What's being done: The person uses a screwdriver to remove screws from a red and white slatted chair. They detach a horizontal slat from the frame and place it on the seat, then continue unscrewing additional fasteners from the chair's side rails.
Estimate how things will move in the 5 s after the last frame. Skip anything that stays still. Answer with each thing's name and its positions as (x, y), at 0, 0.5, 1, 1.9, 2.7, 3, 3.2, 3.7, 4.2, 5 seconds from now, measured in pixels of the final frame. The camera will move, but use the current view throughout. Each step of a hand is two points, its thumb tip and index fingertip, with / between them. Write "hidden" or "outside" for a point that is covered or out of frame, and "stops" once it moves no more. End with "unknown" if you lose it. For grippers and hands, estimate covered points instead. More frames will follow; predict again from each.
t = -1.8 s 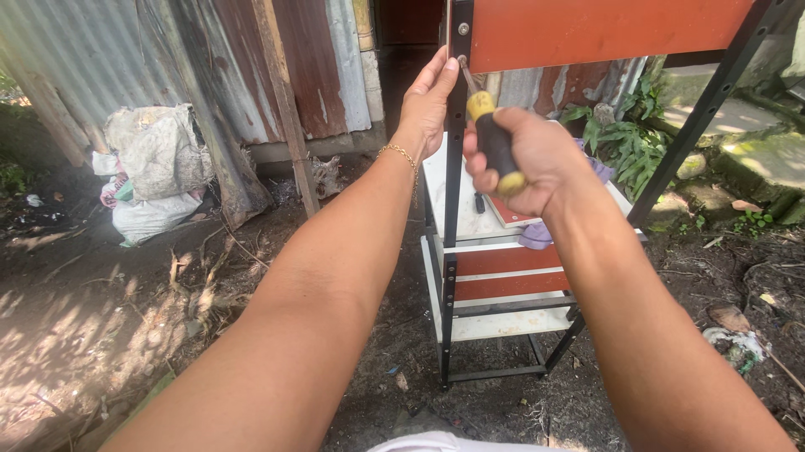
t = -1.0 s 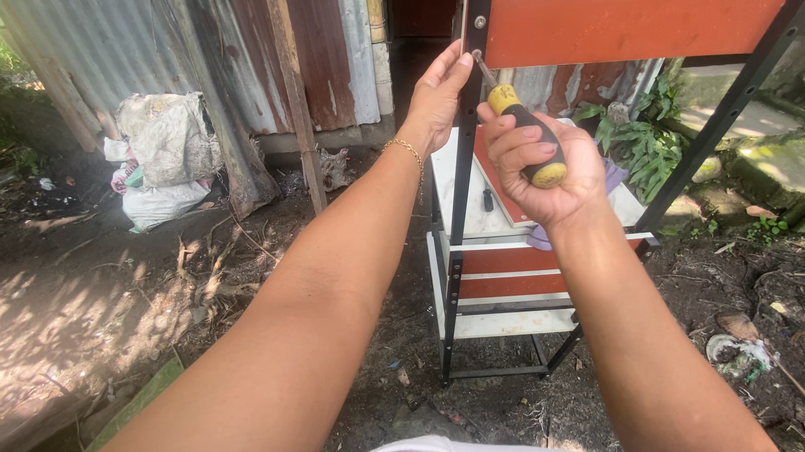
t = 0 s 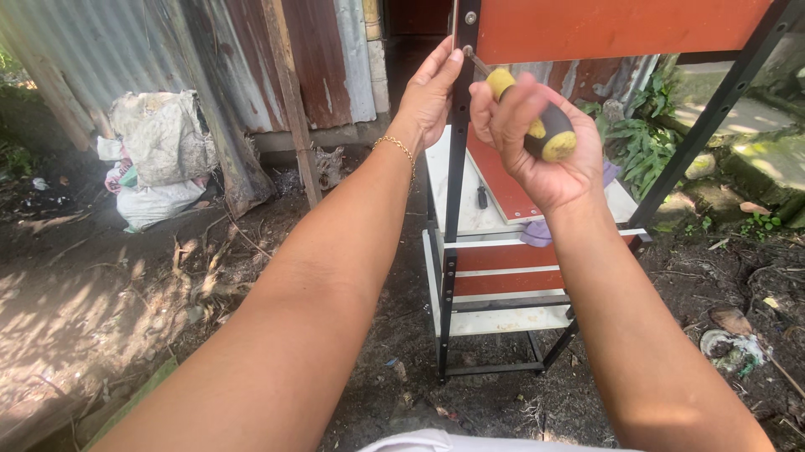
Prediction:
yellow and black screwdriver: (523, 107) (490, 119) (521, 104) (518, 106) (495, 119) (498, 122) (491, 138) (499, 124) (491, 114) (501, 118)
left hand: (456, 55)/(459, 38) (457, 60)/(456, 39) (456, 59)/(458, 40) (454, 56)/(459, 39) (466, 74)/(459, 38) (467, 71)/(459, 36) (462, 68)/(457, 36) (456, 53)/(461, 37) stops
right hand: (539, 88)/(488, 90) (493, 122)/(489, 132) (526, 73)/(486, 76) (536, 100)/(504, 98) (505, 97)/(463, 103) (512, 100)/(465, 88) (488, 121)/(467, 135) (512, 96)/(469, 97) (503, 117)/(487, 132) (503, 94)/(471, 101)

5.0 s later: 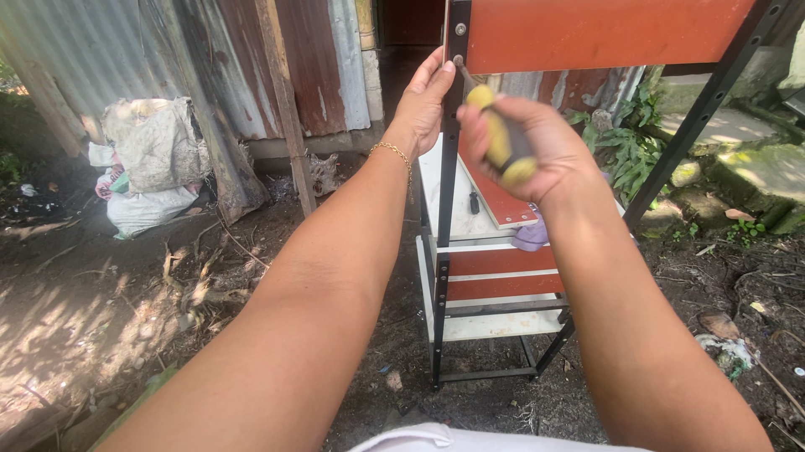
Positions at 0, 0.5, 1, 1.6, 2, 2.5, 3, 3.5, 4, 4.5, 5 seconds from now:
yellow and black screwdriver: (494, 126) (482, 131) (479, 145) (499, 122) (512, 122) (495, 131) (487, 133) (475, 136) (479, 141) (493, 116) (475, 87)
left hand: (450, 63)/(450, 45) (452, 64)/(451, 47) (451, 70)/(449, 51) (450, 65)/(448, 48) (452, 66)/(450, 47) (450, 67)/(449, 47) (450, 67)/(448, 47) (454, 70)/(448, 46) (456, 72)/(449, 46) (456, 78)/(446, 49) (441, 78)/(447, 47)
right hand: (496, 103)/(465, 109) (485, 112)/(455, 107) (474, 126)/(465, 140) (501, 104)/(485, 97) (527, 113)/(492, 101) (497, 110)/(465, 120) (497, 127)/(456, 124) (476, 113)/(470, 124) (486, 109)/(466, 118) (473, 101)/(471, 117) (473, 48)/(465, 60)

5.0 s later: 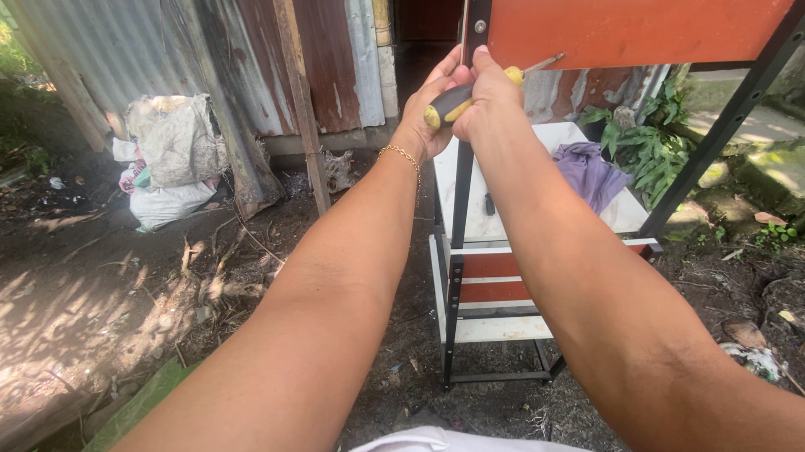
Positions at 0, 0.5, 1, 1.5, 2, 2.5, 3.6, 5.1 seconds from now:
yellow and black screwdriver: (488, 88) (498, 74) (567, 199) (564, 220) (546, 204) (511, 104) (533, 78) (521, 83)
left hand: (454, 79)/(461, 47) (457, 74)/(463, 50) (470, 74)/(465, 52) (463, 62)/(456, 45) (471, 64)/(465, 45) (466, 63)/(458, 50) (474, 71)/(459, 46) (484, 81)/(469, 52)
right hand: (487, 49)/(478, 60) (475, 54)/(483, 52) (548, 180)/(550, 187) (557, 205)/(557, 210) (562, 182)/(547, 185) (517, 71)/(481, 68) (537, 42)/(491, 22) (514, 42)/(508, 39)

